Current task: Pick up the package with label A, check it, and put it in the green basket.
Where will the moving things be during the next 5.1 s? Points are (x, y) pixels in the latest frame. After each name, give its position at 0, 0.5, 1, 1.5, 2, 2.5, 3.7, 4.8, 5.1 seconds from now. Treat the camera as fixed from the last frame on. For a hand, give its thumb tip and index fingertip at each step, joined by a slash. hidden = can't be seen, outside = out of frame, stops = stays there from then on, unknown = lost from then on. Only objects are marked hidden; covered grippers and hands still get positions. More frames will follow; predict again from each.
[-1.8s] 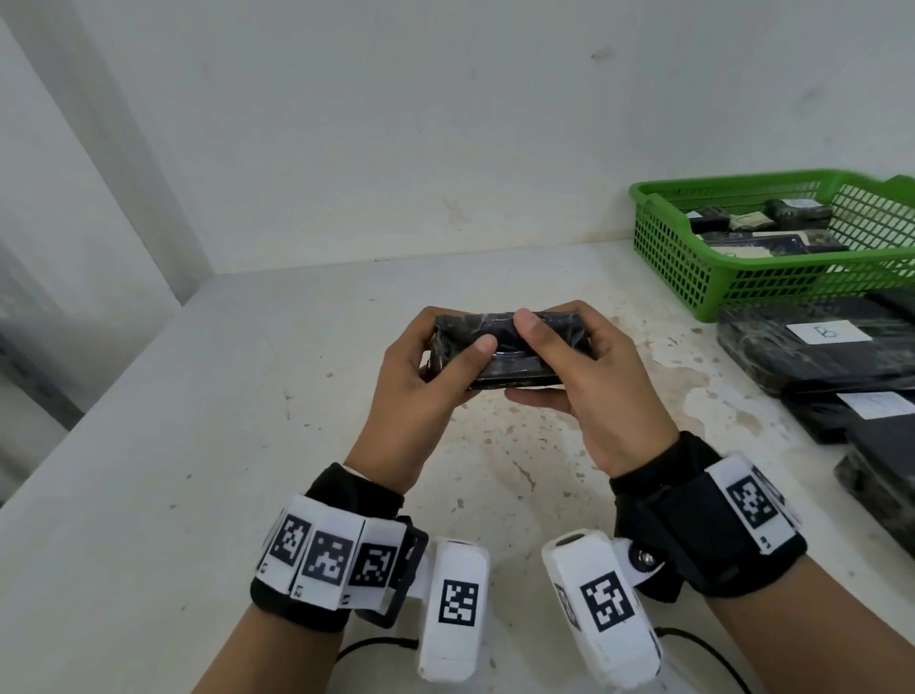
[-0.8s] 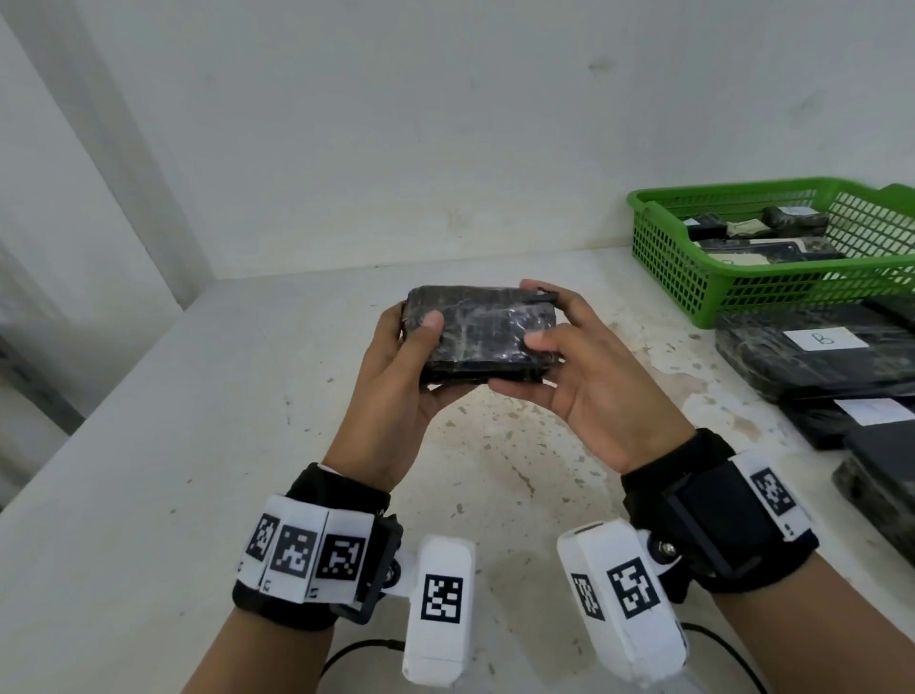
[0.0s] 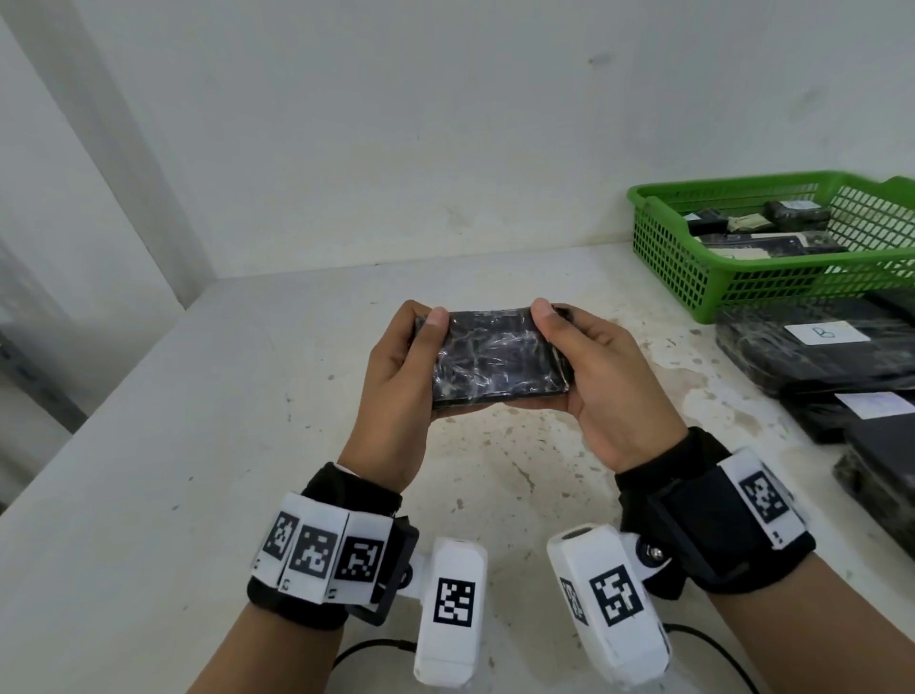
small black wrapped package labeled A: (496, 355) (500, 358) (505, 359) (490, 349) (472, 331) (481, 325) (509, 340) (488, 327) (481, 317)
left hand: (442, 309)/(451, 340) (474, 328)/(464, 344) (496, 358)/(485, 329) (476, 364)/(465, 320) (456, 354)/(444, 305) (427, 317)/(438, 312) (476, 330)/(476, 322) (441, 324)/(461, 311) (432, 316)/(471, 305)
right hand: (536, 301)/(506, 318) (528, 301)/(506, 323) (516, 327)/(519, 322) (510, 338)/(504, 314) (511, 348)/(509, 272) (508, 358)/(522, 266) (528, 313)/(530, 327) (579, 272)/(532, 282) (559, 276)/(494, 290)

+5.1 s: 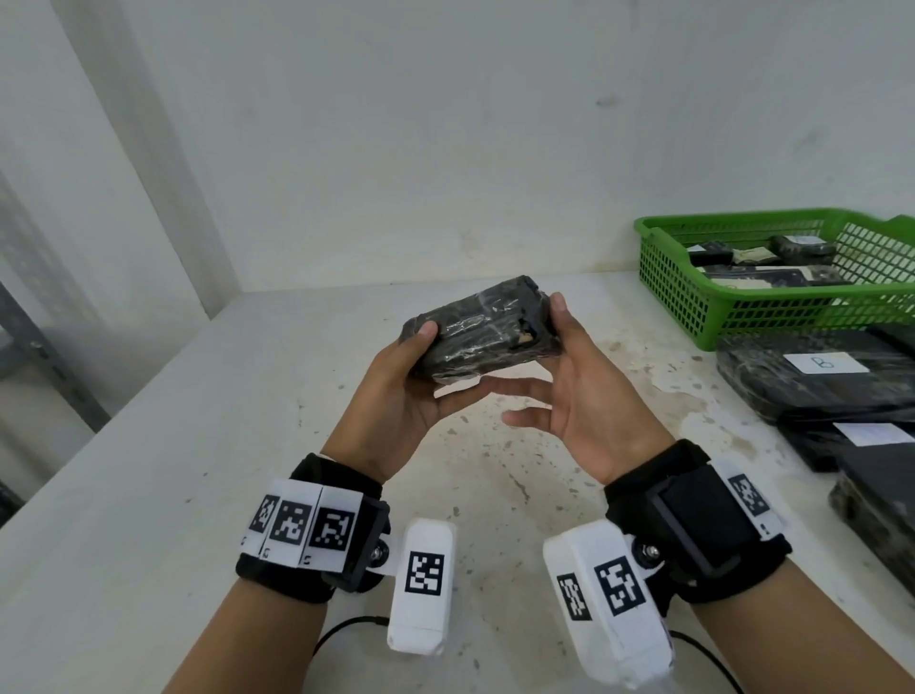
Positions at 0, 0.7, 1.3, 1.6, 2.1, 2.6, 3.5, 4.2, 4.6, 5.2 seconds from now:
small black wrapped package labeled A: (482, 331) (499, 340) (507, 353) (510, 349) (527, 350) (507, 339) (494, 332) (485, 336) (495, 344) (511, 358)
left hand: (436, 329)/(474, 319) (478, 345)/(470, 325) (485, 340)/(494, 339) (486, 343)/(500, 344) (501, 345)/(515, 338) (483, 340)/(507, 341) (466, 351)/(472, 332) (454, 323)/(468, 320) (472, 336)/(478, 324) (487, 350)/(494, 339)
right hand: (555, 294)/(495, 306) (540, 313)/(505, 307) (517, 319)/(495, 335) (532, 312)/(494, 326) (530, 315)/(504, 323) (511, 326)/(497, 317) (510, 339)/(518, 297) (543, 308)/(482, 304) (526, 309)/(486, 323) (512, 324)/(494, 333)

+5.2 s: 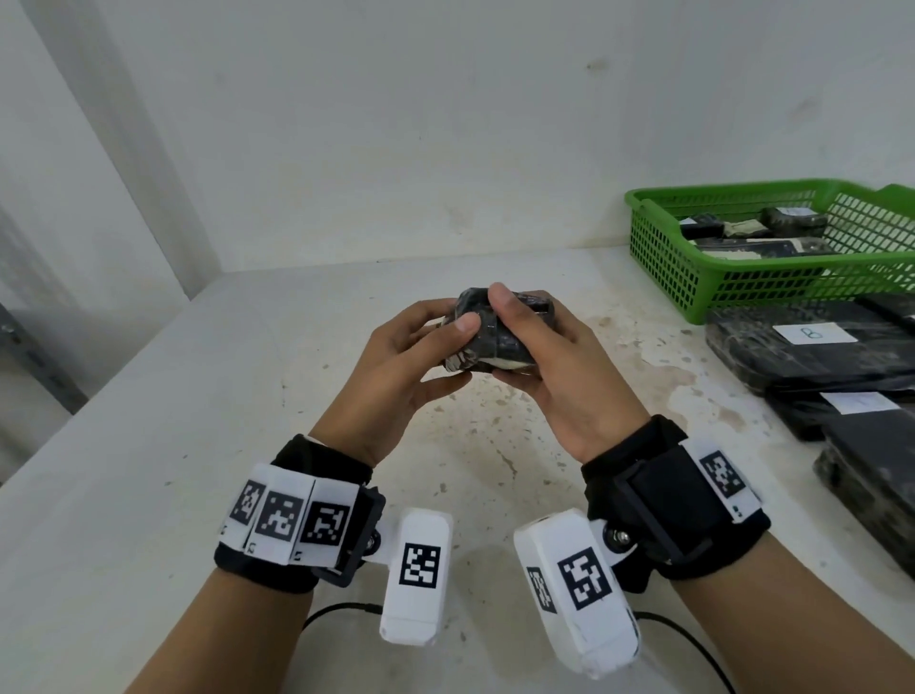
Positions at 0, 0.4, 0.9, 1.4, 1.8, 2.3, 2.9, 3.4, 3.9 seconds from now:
small black wrapped package labeled A: (497, 331) (489, 328) (471, 290) (561, 245) (896, 163) (891, 207) (849, 253) (839, 261) (857, 245)
left hand: (470, 320)/(479, 311) (452, 309)/(469, 317) (402, 283)/(465, 313) (494, 249)/(542, 252) (692, 225)/(718, 246) (698, 229)/(658, 223) (684, 245)/(665, 216) (683, 243)/(663, 215) (686, 241)/(664, 256)
right hand: (496, 294)/(479, 306) (473, 305)/(469, 294) (503, 314)/(507, 287) (612, 230)/(633, 224) outside (901, 184)/outside (879, 239)/(904, 235) (893, 249)/(882, 257) outside/(904, 210)

